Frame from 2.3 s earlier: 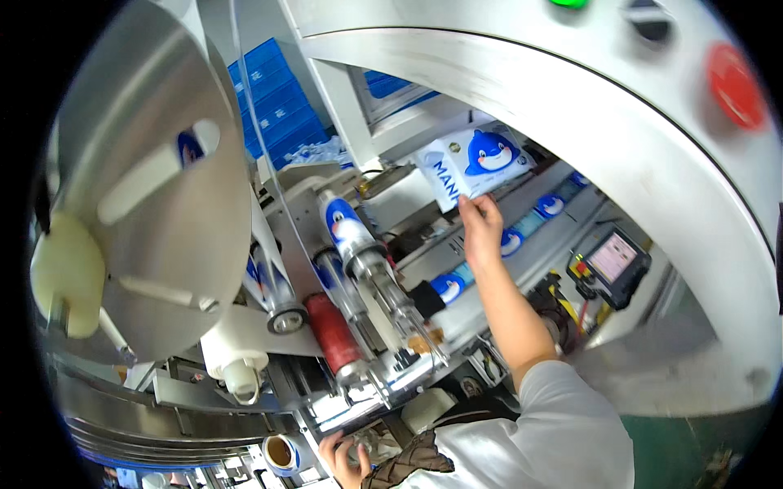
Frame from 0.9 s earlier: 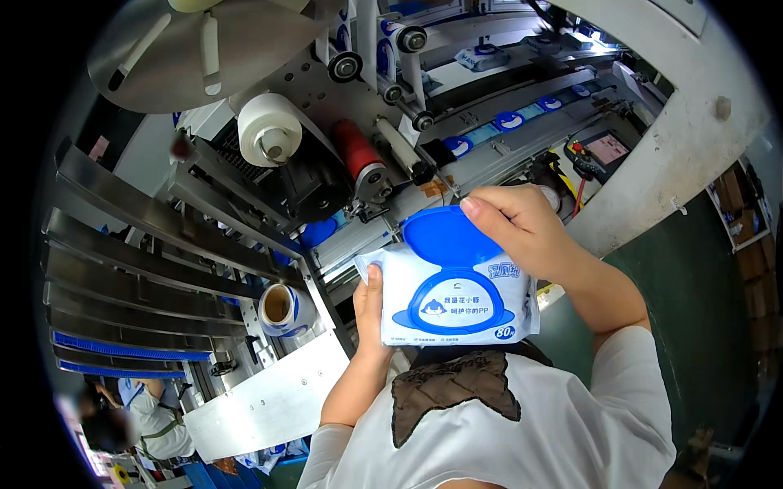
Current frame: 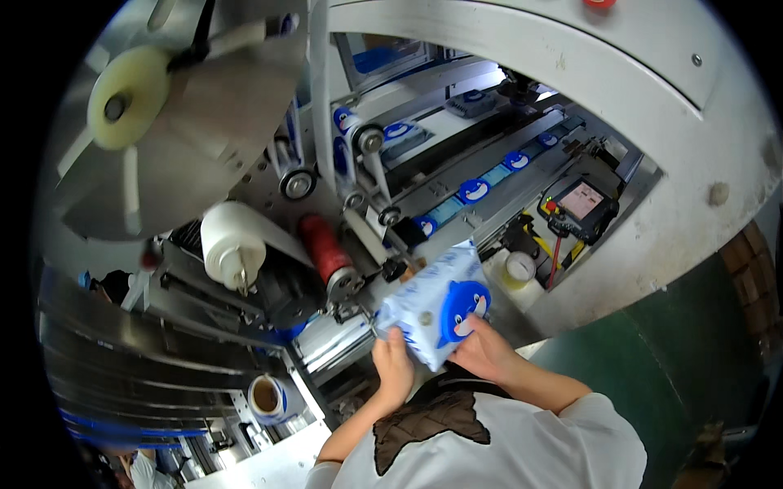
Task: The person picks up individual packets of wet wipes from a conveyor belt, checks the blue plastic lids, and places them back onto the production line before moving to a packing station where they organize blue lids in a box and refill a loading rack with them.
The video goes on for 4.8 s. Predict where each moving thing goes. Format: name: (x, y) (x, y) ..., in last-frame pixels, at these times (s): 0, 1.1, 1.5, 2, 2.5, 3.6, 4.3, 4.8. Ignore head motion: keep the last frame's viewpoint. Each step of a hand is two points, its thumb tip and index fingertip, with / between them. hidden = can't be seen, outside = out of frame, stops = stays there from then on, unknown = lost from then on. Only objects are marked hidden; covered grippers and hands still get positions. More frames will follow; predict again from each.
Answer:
wet wipes packet with blue dolphin lid: (440, 306) (371, 82) (372, 71) (372, 71) hidden hidden hidden hidden
wet wipes packet with blue dolphin lid: hidden hidden (451, 115) (433, 120) (435, 103) (398, 446) (409, 452) (410, 437)
left hand: (395, 329)/(398, 313) (335, 436)/(305, 443) (334, 426)/(305, 433) (345, 418)/(319, 422) (384, 358)/(379, 350) (334, 379)/(363, 352) (346, 388)/(370, 365) (335, 384)/(365, 365)
right hand: (469, 313)/(443, 307) (375, 164)/(382, 168) (436, 138)/(450, 139) (418, 141)/(423, 141) (429, 147)/(433, 149) (472, 430)/(469, 427) (452, 403)/(440, 379) (424, 387)/(413, 368)

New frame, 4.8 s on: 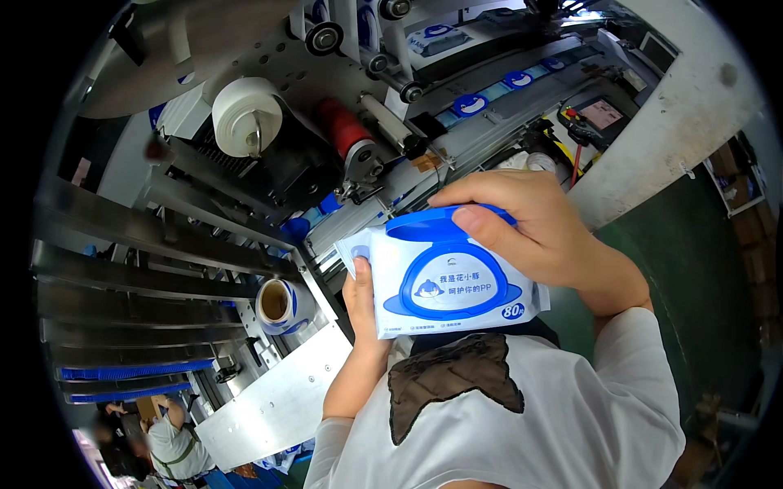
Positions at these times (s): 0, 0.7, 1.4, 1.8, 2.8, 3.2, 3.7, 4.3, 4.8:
wet wipes packet with blue dolphin lid: (450, 279) (454, 152) outside outside outside outside outside hidden hidden
wet wipes packet with blue dolphin lid: hidden hidden hidden hidden (477, 11) (477, 11) (443, 24) outside (507, 81)
left hand: (352, 257)/(385, 242) (410, 211)/(415, 200) (339, 334)/(315, 329) (341, 331)/(298, 337) (341, 329)/(299, 336) (340, 327)/(299, 333) (337, 324)/(299, 334) (377, 278)/(375, 264) (397, 191)/(401, 179)
right hand: (464, 219)/(448, 203) (500, 197)/(461, 196) (469, 38)/(484, 46) (451, 25)/(469, 37) (426, 61)/(437, 66) (440, 60)/(452, 63) (429, 56)/(434, 56) (443, 41)/(446, 44) (443, 255)/(438, 237)

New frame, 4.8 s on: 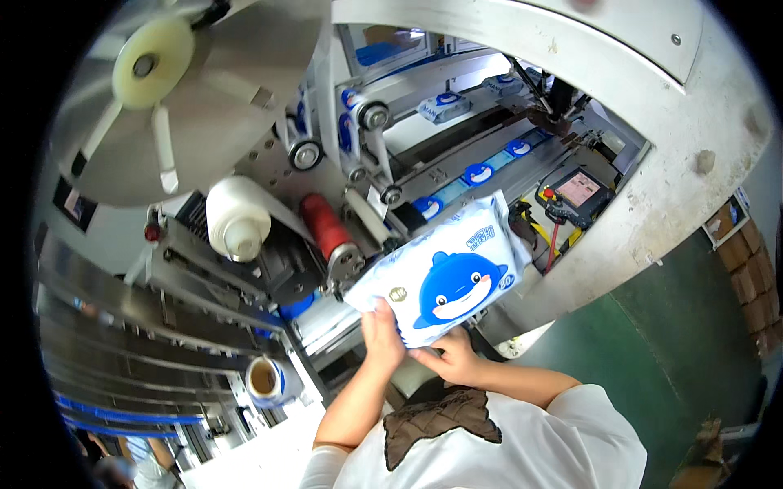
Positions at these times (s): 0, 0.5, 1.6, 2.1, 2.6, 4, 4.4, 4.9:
wet wipes packet with blue dolphin lid: (445, 274) (397, 372) (382, 382) (429, 278) (445, 140) (365, 163) hidden hidden
wet wipes packet with blue dolphin lid: hidden hidden hidden hidden hidden (442, 116) (419, 111) (478, 165)
left hand: (373, 299)/(378, 282) (334, 346)/(359, 327) (315, 358)/(343, 339) (391, 305)/(389, 291) (341, 382)/(334, 375) (324, 408)/(294, 407) (335, 396)/(306, 389) (408, 328)/(399, 313)
right hand: (416, 354)/(411, 338) (448, 380)/(429, 369) (403, 372)/(384, 348) (461, 279)/(439, 271) (449, 137)/(449, 137) (427, 134)/(432, 132) (416, 118)/(418, 118) (447, 221)/(448, 212)

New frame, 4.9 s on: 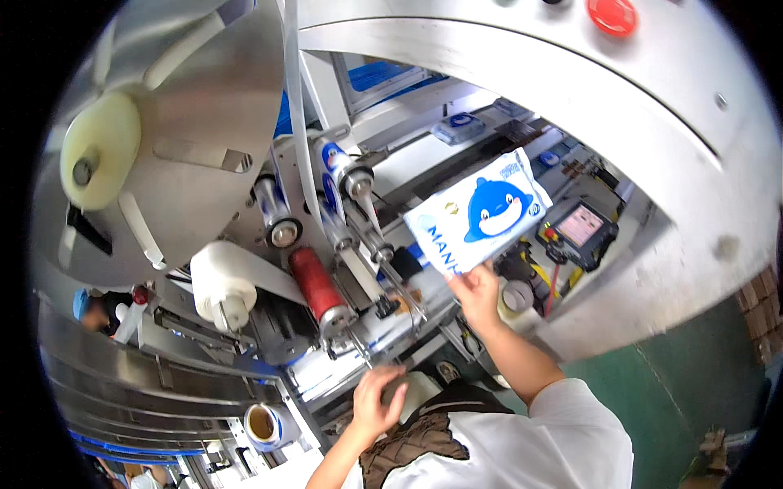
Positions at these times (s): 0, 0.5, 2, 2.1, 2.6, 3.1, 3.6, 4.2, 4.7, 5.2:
wet wipes packet with blue dolphin lid: (480, 214) (428, 395) (404, 458) (399, 450) (424, 344) (462, 202) (445, 138) (407, 165) (407, 165) hidden
wet wipes packet with blue dolphin lid: hidden hidden hidden hidden hidden hidden hidden (443, 139) (420, 151) (460, 156)
left hand: (404, 385)/(394, 372) (340, 399)/(357, 381) (320, 437)/(347, 417) (320, 428)/(346, 409) (354, 354)/(370, 340) (398, 383)/(395, 381) (335, 450)/(303, 451) (321, 457)/(297, 452) (334, 444)/(295, 446) (366, 403)/(362, 403)
right hand: (446, 275)/(447, 265) (435, 473)/(408, 466) (416, 463)/(396, 449) (420, 466)/(394, 453) (458, 392)/(445, 388) (465, 211)/(467, 205) (446, 133)/(478, 145) (434, 160)/(440, 164) (410, 160)/(415, 162) (443, 195)/(443, 199)

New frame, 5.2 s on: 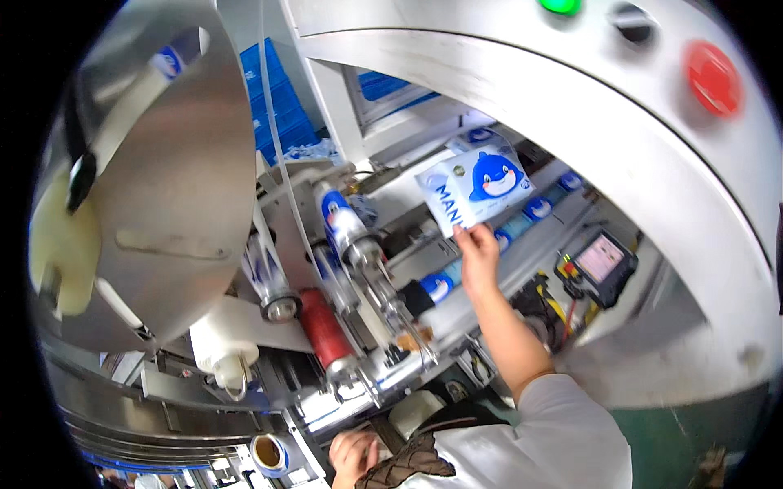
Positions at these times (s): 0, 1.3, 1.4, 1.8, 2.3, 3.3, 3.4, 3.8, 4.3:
wet wipes packet with blue dolphin lid: (477, 186) (404, 485) (400, 488) outside (393, 477) (391, 133) (374, 147) (383, 124) (383, 124)
left hand: (372, 440)/(368, 441) (335, 479)/(358, 455) (338, 479)/(362, 457) (334, 476)/(360, 456) (327, 453)/(348, 433) (347, 453)/(342, 448) (351, 459)/(341, 451) (358, 460)/(348, 449) (361, 458)/(352, 448)
right hand: (458, 230)/(457, 233) outside outside outside/(406, 483) outside (399, 184)/(420, 184) (384, 194)/(398, 194) (410, 187)/(421, 183) (442, 176)/(449, 173)

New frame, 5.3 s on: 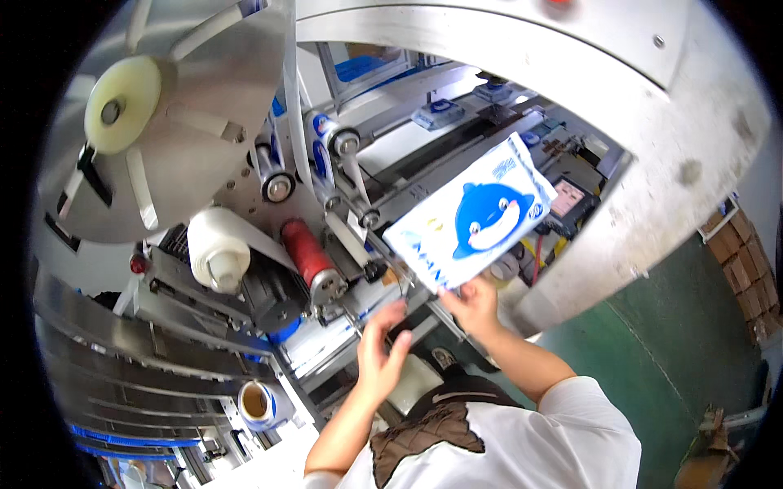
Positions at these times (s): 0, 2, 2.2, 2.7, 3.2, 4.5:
wet wipes packet with blue dolphin lid: (475, 218) (403, 272) (440, 228) (410, 123) (361, 162) hidden
left hand: (401, 336)/(397, 320) (360, 303)/(368, 294) (403, 303)/(393, 288) (354, 396)/(349, 395) (361, 414)/(357, 413) (372, 428)/(368, 429)
right hand: (438, 291)/(438, 277) (468, 291)/(423, 290) (470, 236)/(447, 233) (406, 129)/(429, 136) (383, 162)/(397, 160) (395, 150)/(400, 150)

